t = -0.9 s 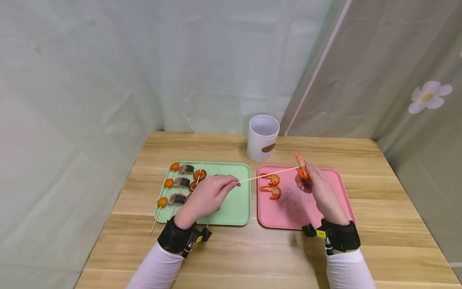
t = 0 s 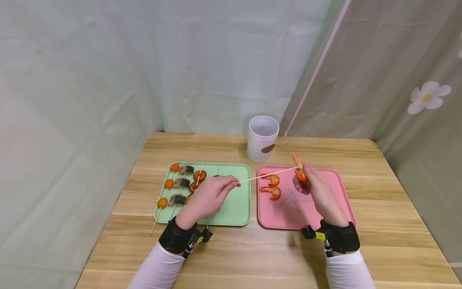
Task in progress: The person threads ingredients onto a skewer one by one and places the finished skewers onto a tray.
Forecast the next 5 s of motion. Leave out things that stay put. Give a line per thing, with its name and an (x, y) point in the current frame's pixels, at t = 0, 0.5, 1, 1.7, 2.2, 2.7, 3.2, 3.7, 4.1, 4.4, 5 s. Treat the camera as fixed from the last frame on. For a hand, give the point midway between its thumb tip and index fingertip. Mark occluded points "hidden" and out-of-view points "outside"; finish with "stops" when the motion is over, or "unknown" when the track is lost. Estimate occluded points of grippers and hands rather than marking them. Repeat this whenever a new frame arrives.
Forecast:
thin wooden skewer: (264, 176) (263, 175) (264, 178) (277, 187) (263, 167) (251, 155) (252, 155) (251, 155) (255, 158) (259, 164) (265, 177)
orange shrimp: (300, 169) (299, 169) (290, 176) (253, 195) (245, 183) (238, 175) (238, 176) (238, 176) (240, 178) (243, 181) (248, 190)
orange shrimp: (274, 192) (274, 192) (274, 192) (274, 192) (274, 192) (272, 192) (273, 194) (273, 195) (284, 174) (298, 165) (299, 164)
left hand: (230, 186) (230, 186) (230, 187) (241, 196) (230, 185) (221, 179) (223, 178) (222, 179) (224, 180) (227, 185) (232, 192)
right hand: (293, 172) (291, 172) (280, 180) (243, 202) (258, 187) (267, 190) (268, 196) (267, 198) (277, 179) (291, 169) (294, 166)

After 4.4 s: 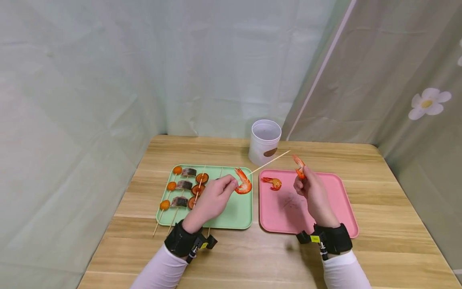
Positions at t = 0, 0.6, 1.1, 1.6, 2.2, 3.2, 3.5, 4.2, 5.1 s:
thin wooden skewer: (261, 167) (267, 179) (268, 178) (268, 179) (272, 185) (269, 176) (264, 171) stops
orange shrimp: (245, 184) (250, 192) (250, 191) (250, 191) (251, 195) (249, 189) (245, 186) stops
orange shrimp: (300, 168) (301, 166) (298, 167) (286, 173) (269, 184) (265, 180) (260, 175) stops
left hand: (230, 187) (234, 194) (234, 193) (235, 193) (238, 195) (234, 191) (231, 187) stops
right hand: (293, 172) (296, 169) (292, 171) (273, 182) (260, 197) (261, 194) (273, 183) (266, 184) (269, 188)

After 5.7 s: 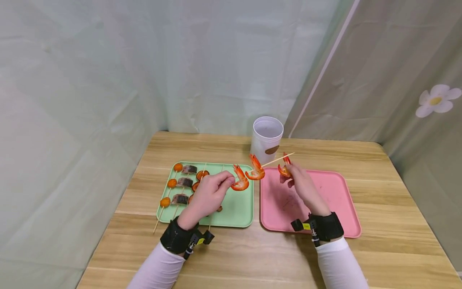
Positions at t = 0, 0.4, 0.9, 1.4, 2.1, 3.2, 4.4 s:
thin wooden skewer: (262, 165) (262, 166) (264, 170) (265, 171) (264, 173) (254, 167) (234, 199)
orange shrimp: (242, 181) (242, 182) (244, 183) (244, 184) (244, 185) (241, 188) (239, 204)
orange shrimp: (257, 170) (257, 170) (260, 174) (260, 174) (261, 176) (252, 172) (238, 190)
orange shrimp: (286, 168) (299, 161) (300, 162) (297, 165) (278, 173) (265, 163) (242, 180)
left hand: (227, 183) (227, 183) (229, 186) (228, 186) (228, 187) (227, 192) (229, 210)
right hand: (278, 169) (292, 164) (293, 166) (287, 167) (270, 178) (273, 170) (269, 175)

